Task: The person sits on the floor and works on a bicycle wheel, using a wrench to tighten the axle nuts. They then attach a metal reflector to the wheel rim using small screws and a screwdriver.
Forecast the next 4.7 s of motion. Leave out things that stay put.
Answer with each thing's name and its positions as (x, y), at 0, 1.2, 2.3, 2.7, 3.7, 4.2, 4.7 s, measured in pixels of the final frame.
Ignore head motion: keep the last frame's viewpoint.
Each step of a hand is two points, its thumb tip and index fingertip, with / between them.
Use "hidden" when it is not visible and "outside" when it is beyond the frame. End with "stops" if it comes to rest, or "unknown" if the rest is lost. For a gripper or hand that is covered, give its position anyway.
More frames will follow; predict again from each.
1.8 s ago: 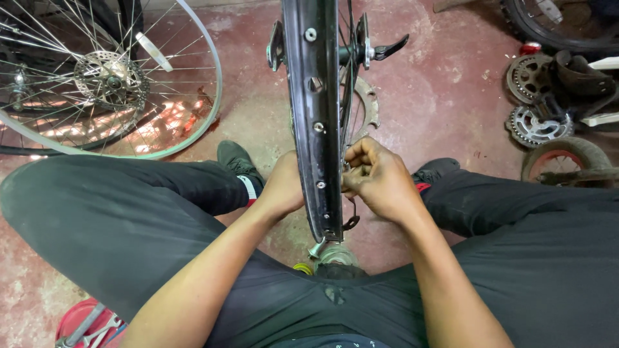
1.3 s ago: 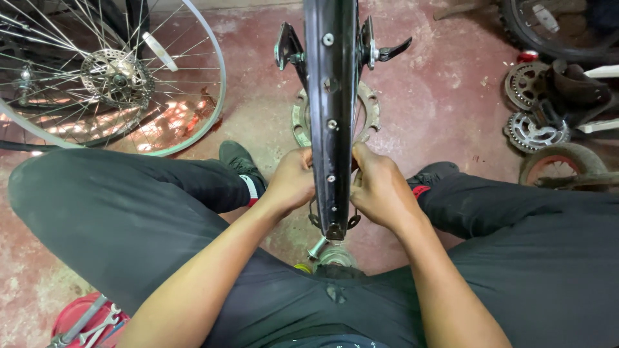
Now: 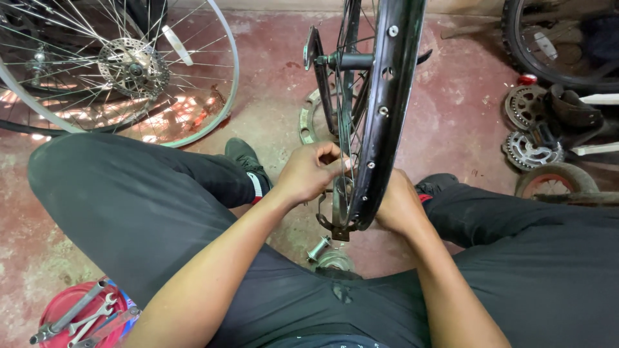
black bicycle wheel: (379, 111) (375, 109) (346, 113) (343, 113) (352, 114) (354, 116) (363, 114)
small round silver spoke wrench: (350, 162) hidden (365, 162) (368, 162) (374, 163) hidden hidden
left hand: (347, 165)/(344, 165) (348, 175)/(342, 176) (341, 195)/(341, 179) (346, 191)/(338, 181) (339, 182)/(351, 168) (332, 171)/(341, 155) (335, 163)/(339, 161)
right hand: (360, 193)/(364, 203) (362, 197)/(366, 202) (372, 173)/(368, 168) (354, 197)/(348, 192) (381, 166)/(376, 153) (354, 174)/(353, 170) (348, 188)/(348, 183)

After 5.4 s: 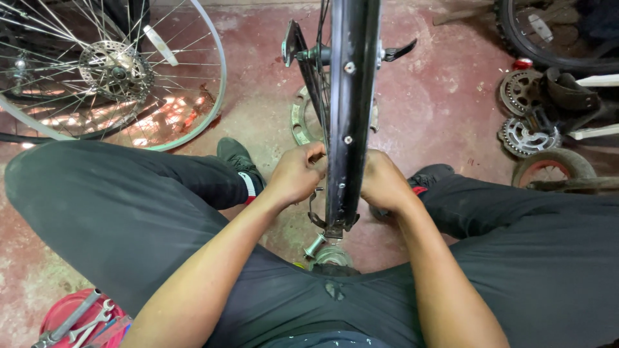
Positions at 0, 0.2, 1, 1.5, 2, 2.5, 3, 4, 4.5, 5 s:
black bicycle wheel: (349, 111) (344, 112) (320, 111) (316, 111) (326, 111) (332, 110) (329, 112) (329, 114) (334, 114) (337, 114)
small round silver spoke wrench: hidden hidden (341, 168) (340, 171) hidden hidden hidden (359, 157) stops
left hand: (328, 164)/(334, 162) (327, 175)/(334, 162) (332, 169)/(331, 171) (332, 166)/(330, 167) (331, 167)/(326, 169) (330, 168)/(323, 171) (331, 171)/(328, 177) (312, 142)/(326, 145) (313, 147)/(327, 150) (313, 138)/(326, 130)
right hand: (339, 189)/(337, 180) (339, 189)/(337, 178) (341, 184)/(342, 176) (343, 185)/(342, 176) (342, 189)/(342, 182) (343, 191)/(343, 184) (340, 189)/(341, 183) (367, 160)/(360, 151) stops

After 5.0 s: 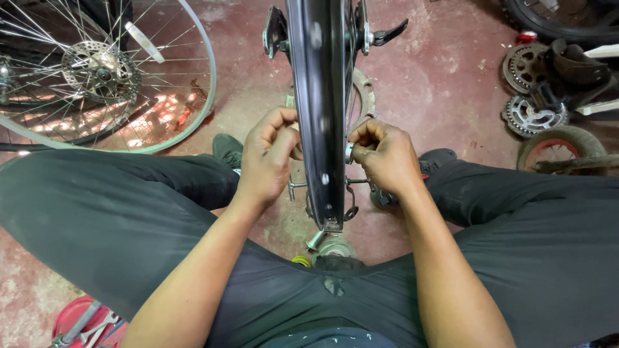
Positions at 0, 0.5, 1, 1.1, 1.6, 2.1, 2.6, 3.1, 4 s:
black bicycle wheel: (322, 106) (319, 106) (321, 105) (320, 105) (315, 104) (316, 105) (317, 106) (311, 106) (308, 106)
left hand: (298, 133)/(312, 124) (304, 124)/(310, 121) (307, 131)/(313, 136) (312, 137)/(319, 138) (295, 121)/(306, 150) (309, 123)/(319, 135) (318, 146)/(320, 138) (321, 152)/(321, 153) (318, 168)/(317, 164)

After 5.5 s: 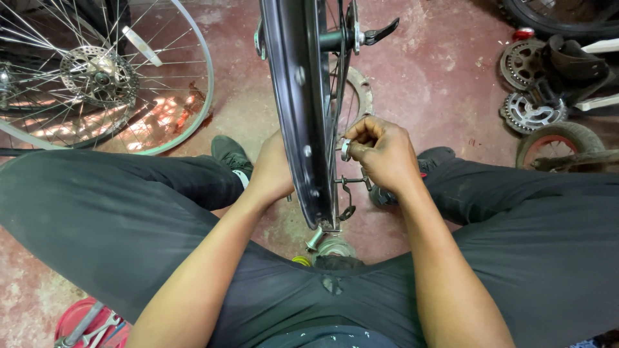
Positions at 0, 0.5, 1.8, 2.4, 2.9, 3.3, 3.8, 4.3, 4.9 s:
black bicycle wheel: (304, 106) (304, 107) (316, 106) (312, 105) (308, 105) (307, 104) (307, 104) (305, 105) (311, 105)
small round silver spoke wrench: (345, 150) (347, 149) (349, 152) (346, 153) (338, 167) (338, 166) (337, 166) (334, 168) hidden
left hand: (319, 154)/(314, 145) (319, 148)/(314, 141) (322, 157)/(320, 149) (323, 149)/(317, 142) (323, 150)/(317, 145) (322, 149)/(316, 146) (321, 149)/(315, 148) (319, 151)/(312, 152) (324, 158)/(316, 161)
right hand: (352, 152)/(347, 143) (354, 151)/(349, 144) (354, 151)/(350, 144) (352, 154)/(348, 146) (337, 168)/(333, 160) (332, 165)/(328, 156) (339, 173)/(334, 178) (332, 178)/(332, 170) (335, 170)/(338, 168)

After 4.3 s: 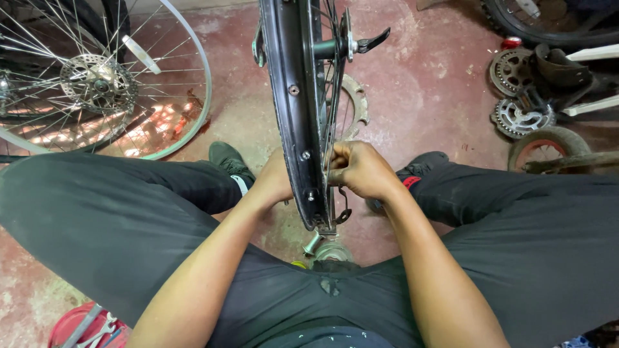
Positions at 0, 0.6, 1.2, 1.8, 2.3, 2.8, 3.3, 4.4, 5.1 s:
black bicycle wheel: (299, 108) (305, 108) (311, 110) (304, 108) (306, 109) (312, 109) (315, 109) (306, 110) (301, 110)
left hand: (313, 154)/(306, 155) (317, 160)/(310, 163) (313, 161)/(307, 169) (316, 160)/(310, 167) (317, 146)/(307, 151) (319, 161)/(311, 155) (319, 162)/(313, 157) (319, 164)/(315, 165) (320, 164)/(317, 164)
right hand: (326, 181)/(326, 172) (328, 172)/(332, 170) (332, 182)/(335, 180) (330, 176)/(326, 171) (331, 177)/(331, 178) (333, 177)/(334, 180) (336, 167)/(329, 161) (329, 167)/(324, 156) (327, 166)/(328, 160)

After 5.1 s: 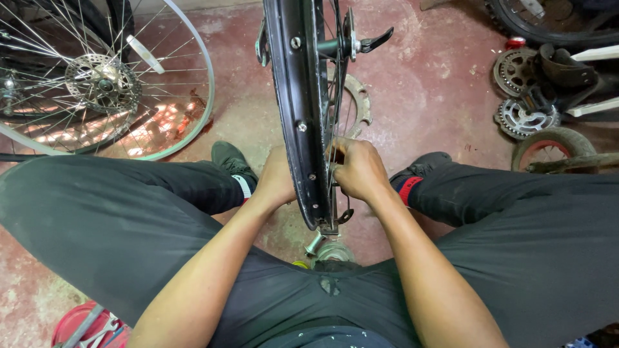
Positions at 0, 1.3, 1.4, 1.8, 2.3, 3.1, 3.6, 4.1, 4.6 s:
black bicycle wheel: (302, 111) (308, 112) (308, 112) (306, 112) (301, 112) (303, 108) (309, 107) (307, 107) (315, 106)
right hand: (328, 166)/(329, 161) (340, 161)/(337, 154) (336, 166)/(333, 159) (332, 171)/(331, 165) (329, 173)/(328, 169) (328, 184)/(321, 170) (334, 172)/(332, 169) (335, 172)/(326, 162) (344, 178)/(331, 174)

